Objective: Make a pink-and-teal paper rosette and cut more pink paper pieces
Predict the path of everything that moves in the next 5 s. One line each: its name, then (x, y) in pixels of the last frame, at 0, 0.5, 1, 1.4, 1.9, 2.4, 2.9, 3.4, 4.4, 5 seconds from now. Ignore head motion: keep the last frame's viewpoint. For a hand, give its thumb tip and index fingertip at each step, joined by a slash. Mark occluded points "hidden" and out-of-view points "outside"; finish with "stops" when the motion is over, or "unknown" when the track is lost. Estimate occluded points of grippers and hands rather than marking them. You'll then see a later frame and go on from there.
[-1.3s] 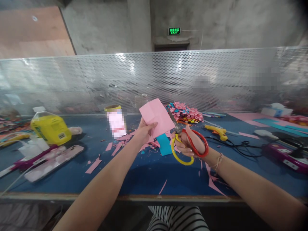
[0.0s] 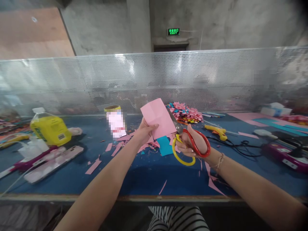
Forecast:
left hand: (159, 125)/(154, 114) (159, 125)/(153, 114) (159, 125)/(153, 114) (159, 125)/(153, 114) (160, 126)/(154, 115) (161, 126)/(157, 116) stops
right hand: (187, 123)/(178, 140) (184, 126)/(172, 139) (186, 123)/(175, 139) (190, 120)/(180, 140) (191, 122)/(192, 150) (196, 121)/(188, 147) (193, 123)/(185, 148) (193, 121)/(185, 147) (191, 122)/(186, 148) (189, 122)/(188, 146)

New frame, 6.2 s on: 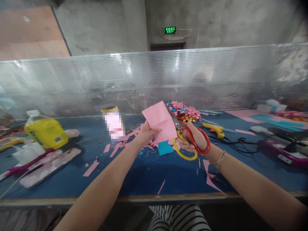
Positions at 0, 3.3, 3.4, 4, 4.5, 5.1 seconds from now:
pink paper sheet: (160, 122) (165, 128) stops
left hand: (162, 130)/(158, 119) (165, 136)/(163, 125) stops
right hand: (187, 120)/(187, 144) (180, 128)/(177, 143) (181, 129)/(176, 141) (184, 125)/(181, 143) (182, 127)/(179, 144) (185, 123)/(181, 144)

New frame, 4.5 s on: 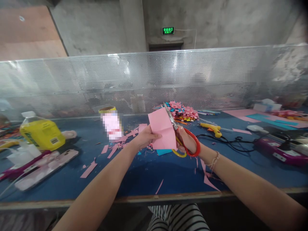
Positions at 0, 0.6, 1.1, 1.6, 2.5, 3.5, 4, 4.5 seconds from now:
scissors with red and yellow handles: (180, 133) (181, 133) (180, 133) (180, 132) (187, 125) (180, 127) (180, 125) (181, 123)
left hand: (163, 138)/(162, 125) (164, 138)/(162, 126) (163, 137)/(163, 126) (164, 138)/(163, 127) (161, 137)/(159, 126) (162, 132)/(159, 123) stops
right hand: (180, 127)/(177, 144) (182, 123)/(179, 144) (184, 123)/(178, 146) (179, 125)/(178, 145) (183, 119)/(184, 132) (174, 130)/(180, 123) (173, 129)/(178, 123) (175, 128)/(177, 122)

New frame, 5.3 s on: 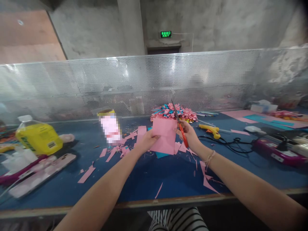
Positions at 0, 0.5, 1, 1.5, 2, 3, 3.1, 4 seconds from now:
scissors with red and yellow handles: (180, 126) (181, 131) (191, 121) (186, 125) (180, 141) (176, 137) stops
pink paper sheet: (164, 135) (164, 142) (166, 127) (163, 126) (144, 113) (156, 117) stops
left hand: (160, 135)/(161, 133) (161, 141)/(163, 139) (159, 131)/(159, 128) (156, 129)/(155, 134) (143, 121)/(143, 121) (152, 125)/(153, 125) stops
right hand: (174, 131)/(177, 123) (174, 132)/(176, 125) (181, 124)/(187, 120) (178, 126)/(183, 121) (170, 138)/(171, 136) (169, 137)/(171, 139) (169, 137)/(171, 139) (169, 137)/(174, 142)

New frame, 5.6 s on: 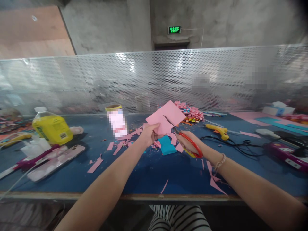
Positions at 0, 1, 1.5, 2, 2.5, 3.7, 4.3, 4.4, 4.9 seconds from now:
pink paper sheet: (165, 118) (167, 120) (166, 123) (168, 123) (166, 122) (167, 128) stops
left hand: (160, 124)/(162, 123) (163, 125)/(164, 124) (164, 126)/(165, 124) (165, 127)/(167, 125) (165, 127)/(167, 124) (168, 131)/(170, 129) (168, 131)/(170, 130) stops

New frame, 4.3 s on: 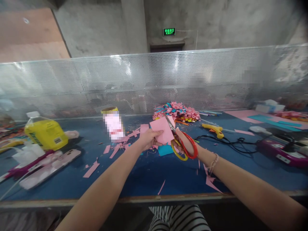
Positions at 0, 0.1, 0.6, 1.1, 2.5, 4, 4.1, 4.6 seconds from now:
scissors with red and yellow handles: (179, 138) (179, 137) (179, 137) (179, 136) (181, 130) (181, 133) (181, 134) (178, 136)
pink paper sheet: (162, 130) (163, 130) (163, 131) (164, 134) (165, 141) (152, 116) (152, 115) (161, 119)
left hand: (164, 132)/(166, 131) (164, 133)/(167, 132) (164, 134)/(167, 133) (166, 136)/(169, 135) (166, 142)/(165, 143) (150, 122)/(152, 121) (151, 122)/(153, 122) (159, 124)/(159, 128)
right hand: (175, 129)/(175, 144) (175, 128)/(175, 143) (173, 130)/(174, 141) (174, 128)/(175, 142) (174, 131)/(177, 131) (174, 134)/(177, 133) (172, 136)/(175, 135) (171, 138)/(174, 139)

